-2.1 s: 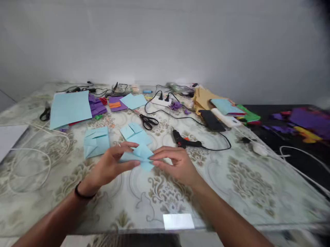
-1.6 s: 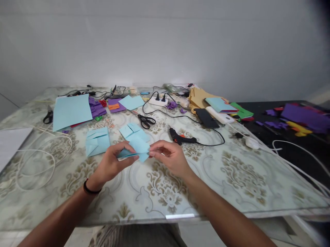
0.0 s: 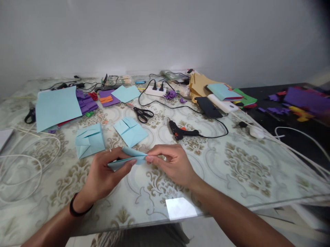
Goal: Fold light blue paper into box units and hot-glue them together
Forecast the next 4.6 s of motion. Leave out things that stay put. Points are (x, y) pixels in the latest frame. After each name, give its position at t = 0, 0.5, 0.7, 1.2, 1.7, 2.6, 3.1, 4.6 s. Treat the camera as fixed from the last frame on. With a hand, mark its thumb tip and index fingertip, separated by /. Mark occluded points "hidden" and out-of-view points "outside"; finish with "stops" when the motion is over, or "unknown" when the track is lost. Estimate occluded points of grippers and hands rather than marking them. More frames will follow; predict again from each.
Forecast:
light blue folded paper: (131, 158) (131, 156) (132, 152) (132, 159) (136, 148) (138, 153) (139, 153) (141, 152)
left hand: (135, 160)/(132, 164) (136, 159)/(129, 166) (134, 156)/(130, 161) (133, 166)/(135, 153) (130, 151)/(130, 140) (124, 151)/(130, 146) (120, 153)/(129, 151) (125, 152)/(127, 153)
right hand: (145, 157)/(145, 160) (146, 154)/(147, 161) (148, 150)/(150, 158) (149, 153)/(146, 150) (152, 146)/(151, 142) (154, 148)/(150, 146) (158, 148)/(151, 151) (151, 149)/(152, 142)

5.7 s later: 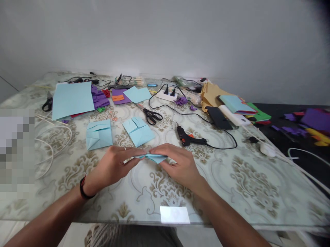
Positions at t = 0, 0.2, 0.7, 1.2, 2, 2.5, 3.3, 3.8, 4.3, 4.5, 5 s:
light blue folded paper: (150, 157) (149, 158) (147, 155) (147, 160) (146, 158) (144, 158) (143, 171) (144, 177) (144, 177) (146, 177) (145, 158)
left hand: (142, 159)/(149, 154) (142, 159)/(149, 155) (141, 156)/(144, 155) (143, 158)/(146, 157) (144, 159)/(145, 154) (144, 155)/(140, 161) (145, 154)/(132, 164) (145, 155)/(136, 166) (143, 155)/(138, 166) (146, 162)/(142, 168) (137, 146)/(135, 151)
right hand: (159, 155)/(148, 154) (156, 156)/(147, 157) (154, 155)/(153, 154) (158, 156)/(153, 158) (157, 156)/(149, 159) (145, 161)/(145, 165) (143, 164)/(149, 173) (142, 169)/(145, 174) (141, 168)/(147, 173) (141, 168)/(151, 175) (148, 157)/(149, 157)

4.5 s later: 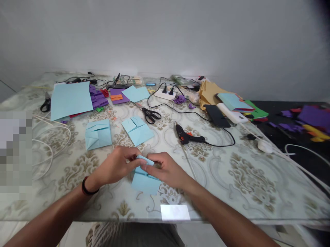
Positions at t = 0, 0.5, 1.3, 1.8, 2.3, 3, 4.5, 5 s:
light blue folded paper: (145, 176) (144, 156) (145, 165) (144, 161) (148, 166) (148, 166) (149, 158) (151, 168)
left hand: (145, 161)/(142, 167) (136, 145)/(134, 150) (143, 159)/(145, 161) (136, 152)/(136, 155) (142, 157)/(145, 154) (141, 155)/(143, 159) (134, 152)/(136, 155) (142, 160)/(145, 163)
right hand: (140, 166)/(150, 173) (147, 156)/(148, 155) (147, 159)/(146, 163) (157, 156)/(156, 159) (147, 159)/(147, 161) (147, 158)/(146, 162) (153, 158)/(153, 161) (150, 164)/(148, 165)

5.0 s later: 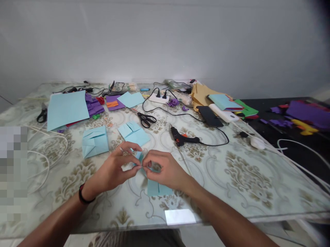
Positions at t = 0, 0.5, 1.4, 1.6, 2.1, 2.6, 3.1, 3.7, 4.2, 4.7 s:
light blue folded paper: (147, 173) (146, 172) (143, 172) (143, 172) (141, 170) (144, 171) (144, 166) (143, 172) (143, 163) (145, 160)
left hand: (138, 165)/(141, 168) (131, 160)/(133, 163) (137, 160)/(139, 164) (139, 161)/(141, 165) (133, 157)/(135, 163) (137, 159)/(139, 165) (133, 156)/(135, 159) (137, 164)/(140, 168) (130, 159)/(132, 163) (125, 156)/(128, 158)
right hand: (146, 168)/(144, 170) (150, 166)/(150, 168) (146, 163)/(146, 166) (146, 165)/(145, 167) (151, 164)/(150, 165) (145, 164)/(145, 165) (149, 159)/(149, 162) (143, 167)/(142, 169) (150, 163)/(149, 165) (151, 160)/(151, 162)

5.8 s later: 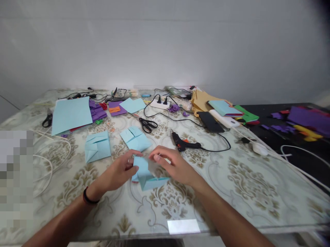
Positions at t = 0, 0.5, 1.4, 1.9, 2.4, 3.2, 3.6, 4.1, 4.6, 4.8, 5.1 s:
light blue folded paper: (145, 174) (146, 186) (145, 170) (144, 161) (146, 156) (140, 163) (139, 172) (143, 177) (139, 172) stops
left hand: (139, 167)/(143, 158) (136, 175)/(146, 177) (138, 167)/(142, 163) (136, 161)/(138, 148) (137, 162)/(133, 142) (138, 163)/(135, 163) (138, 162)/(141, 172) (143, 190)/(142, 178) (143, 172)/(135, 176) (142, 168)/(127, 174) (141, 165)/(129, 173)
right hand: (153, 155)/(149, 161) (149, 163)/(149, 171) (147, 174)/(149, 174) (150, 160)/(153, 164) (160, 145)/(162, 150) (151, 155)/(155, 143) (154, 160)/(154, 158) (156, 159)/(157, 169) (151, 171)/(143, 159) (151, 171)/(143, 161) (152, 172)/(149, 167)

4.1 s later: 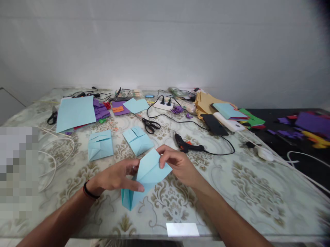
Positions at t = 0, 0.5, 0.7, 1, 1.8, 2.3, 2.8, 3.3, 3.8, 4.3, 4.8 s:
light blue folded paper: (146, 176) (141, 172) (142, 172) (142, 174) (143, 173) (143, 171) (143, 169) (144, 163) (141, 161) (142, 161) (142, 168)
left hand: (146, 190)/(145, 178) (146, 172)/(138, 175) (144, 167)/(130, 174) (144, 164)/(131, 172) (142, 180)/(140, 178) (139, 178)/(144, 168) unknown
right hand: (159, 159)/(160, 169) (153, 172)/(146, 159) (153, 171)/(146, 161) (154, 172)/(152, 167) (156, 170)/(151, 172) (161, 170)/(153, 172) (153, 163)/(151, 155) (157, 160)/(157, 159) (149, 162)/(151, 161) (148, 160)/(151, 166) (150, 160)/(152, 167)

